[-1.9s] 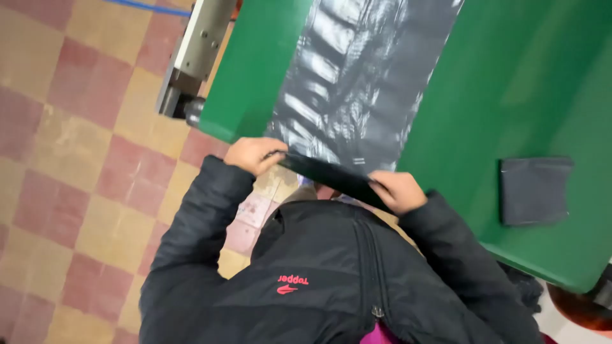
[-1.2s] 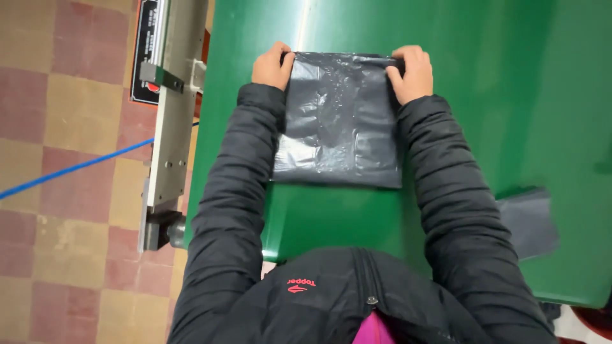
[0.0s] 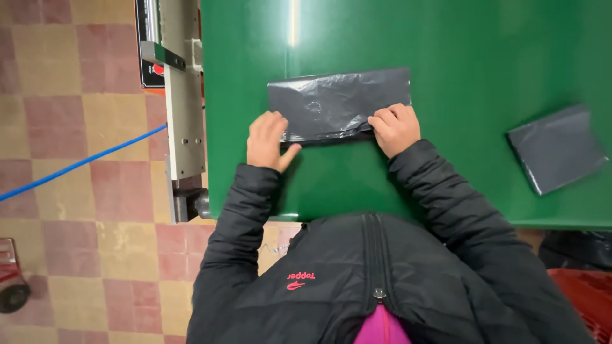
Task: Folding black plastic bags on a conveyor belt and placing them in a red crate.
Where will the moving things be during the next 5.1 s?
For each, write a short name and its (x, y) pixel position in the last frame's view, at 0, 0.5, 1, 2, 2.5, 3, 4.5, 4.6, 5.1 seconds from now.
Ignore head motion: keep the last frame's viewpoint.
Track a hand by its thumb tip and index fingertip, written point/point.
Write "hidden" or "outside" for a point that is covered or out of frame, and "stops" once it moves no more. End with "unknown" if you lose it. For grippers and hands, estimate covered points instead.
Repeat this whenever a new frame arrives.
black plastic bag: (339, 105) (368, 108) (384, 96) (559, 107) (529, 107) outside hidden hidden hidden
black plastic bag: (557, 149) (557, 149) (557, 149) (571, 119) (561, 122) outside hidden hidden hidden
black plastic bag: hidden hidden hidden hidden hidden hidden (568, 101) (568, 101) (551, 95)
left hand: (295, 142)/(277, 116) (338, 161)/(335, 153) (358, 84)/(344, 82) (553, 82)/(540, 73) (518, 92)/(507, 74) outside (489, 205)/(476, 203) (495, 203)/(495, 186) (482, 186)/(490, 175)
right hand: (377, 123)/(371, 120) (345, 164)/(331, 151) (401, 113)/(390, 111) (584, 115)/outside (546, 127)/(584, 112) outside outside outside (524, 195)/(552, 157)

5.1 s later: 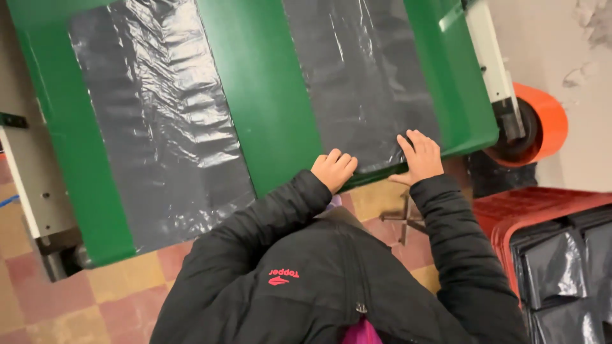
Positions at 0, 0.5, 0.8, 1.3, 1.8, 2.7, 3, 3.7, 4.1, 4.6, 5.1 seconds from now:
black plastic bag: (361, 76) (378, 102) (390, 108) (377, 101) (374, 86) (351, 52) (342, 52) (361, 97) (377, 114) (363, 112) (407, 111)
black plastic bag: (161, 119) (161, 119) (161, 119) (161, 119) (161, 119) (161, 119) (161, 119) (161, 119) (161, 119) (161, 119) (121, 193)
left hand: (348, 174)/(351, 162) (356, 175)/(356, 164) (354, 172)/(354, 169) (364, 193)/(361, 155) (327, 180)/(337, 170) (307, 7)/outside (334, 57)/(338, 40) (316, 137)/(317, 133) (354, 124)/(353, 128) (336, 105)/(325, 106) (242, 217)/(218, 190)
right hand: (391, 176)/(400, 135) (401, 157)/(408, 132) (431, 141)/(455, 135) (421, 138)/(444, 131) (479, 145)/(457, 148) (375, 16)/outside (380, 13)/(380, 9) (384, 119)/(384, 115) (365, 156)/(357, 149) (376, 125)/(368, 124) (264, 209)/(242, 192)

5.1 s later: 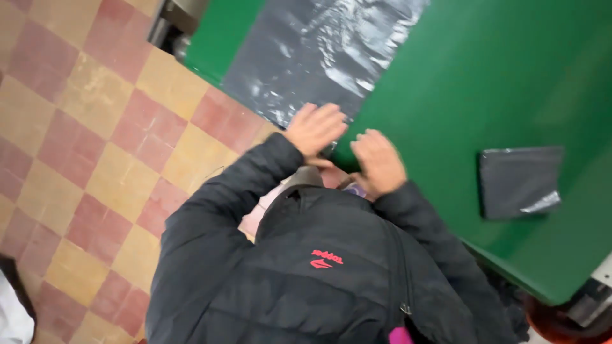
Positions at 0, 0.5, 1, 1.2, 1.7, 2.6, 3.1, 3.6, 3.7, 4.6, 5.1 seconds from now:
black plastic bag: (520, 182) (520, 182) (520, 182) (520, 182) (520, 182) (520, 182) (520, 182) (520, 182) (520, 182) (526, 174) (509, 316)
black plastic bag: (320, 57) (384, 67) (397, 49) (394, 51) (383, 58) (379, 63) (387, 85) (415, 111) (464, 137) (480, 139) (490, 294)
left hand: (332, 162)/(341, 123) (285, 112)/(293, 103) outside outside outside (337, 72)/(335, 70) (383, 47)/(379, 46) (450, 85)/(453, 71) (502, 116)/(501, 106) (542, 160)/(548, 150) (562, 323)/(600, 332)
right hand: (354, 171)/(359, 143) (376, 169)/(375, 165) outside outside (460, 22)/(464, 13) (367, 87)/(370, 60) (396, 106)/(396, 92) (446, 128)/(457, 126) (509, 157)/(529, 161) (547, 187)/(600, 197) outside

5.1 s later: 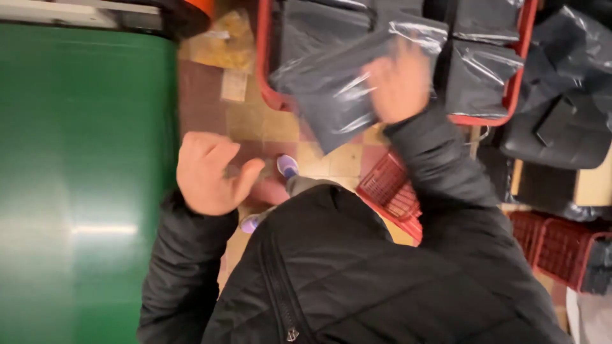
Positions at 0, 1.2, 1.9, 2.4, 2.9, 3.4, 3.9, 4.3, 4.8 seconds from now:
black plastic bag: hidden (192, 96) (140, 113) (153, 108) (144, 117) (166, 119) (166, 120) (189, 115) (186, 119)
left hand: (256, 156)/(234, 144) (223, 176)/(212, 167) (41, 156)/(45, 144) (60, 136)/(51, 138) (99, 131)/(101, 106) (124, 182)/(104, 187) (154, 184)/(144, 183) (147, 152)/(163, 152) (135, 159)/(126, 168)
right hand: (367, 70)/(375, 62) (256, 139)/(222, 121) (84, 46)/(82, 31) (82, 46)/(68, 31) (68, 74)/(61, 71) (176, 105)/(172, 105) (177, 112)/(163, 113) (208, 164)/(189, 171) (183, 136)/(184, 136)

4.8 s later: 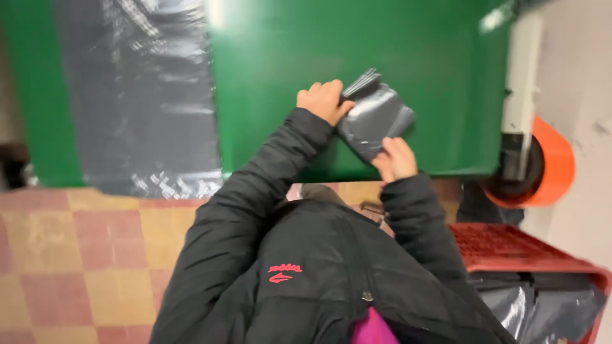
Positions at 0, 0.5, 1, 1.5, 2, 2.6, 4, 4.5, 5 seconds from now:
black plastic bag: (375, 117) (410, 137) (410, 137) (410, 137) (410, 137) (410, 137) (410, 137) (398, 100) (380, 141)
black plastic bag: (142, 91) (178, 89) (202, 83) (227, 46) (214, 37) (198, 71) (273, 82) (407, 92) (355, 114)
left hand: (353, 103)/(337, 94) (194, 197)/(167, 160) (139, 178)/(143, 163) outside (231, 50)/(225, 23) (130, 70)/(107, 40) (242, 60)/(242, 52) (398, 72)/(388, 67) (362, 104)/(364, 92)
right hand: (388, 139)/(382, 135) (229, 186)/(201, 171) (261, 177)/(247, 168) outside outside (229, 97)/(223, 94) (293, 102)/(306, 91) (423, 103)/(448, 98) (397, 135)/(445, 118)

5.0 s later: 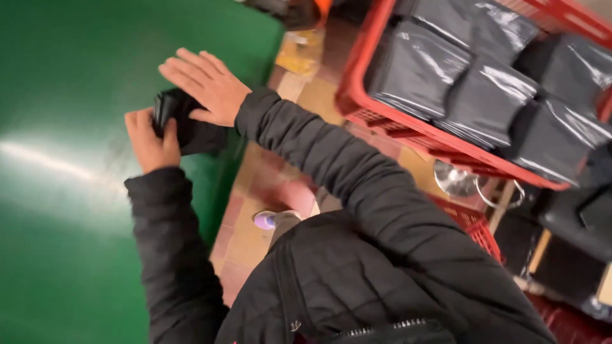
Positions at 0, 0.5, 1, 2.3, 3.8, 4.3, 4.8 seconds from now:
black plastic bag: (194, 127) (471, 25) hidden hidden hidden hidden hidden
black plastic bag: (189, 121) (475, 20) hidden hidden hidden hidden hidden
black plastic bag: hidden hidden hidden (111, 33) (165, 77) (156, 61) (179, 86)
left hand: (167, 119)/(151, 114) (271, 141)/(254, 148) (242, 152)/(248, 168) (244, 139)/(214, 123) (89, 98)/(89, 97) (68, 82)/(44, 79) (131, 135)/(152, 100)
right hand: (194, 107)/(167, 59) outside (506, 11)/(523, 18) outside outside/(157, 5) outside (177, 43)/(169, 42)

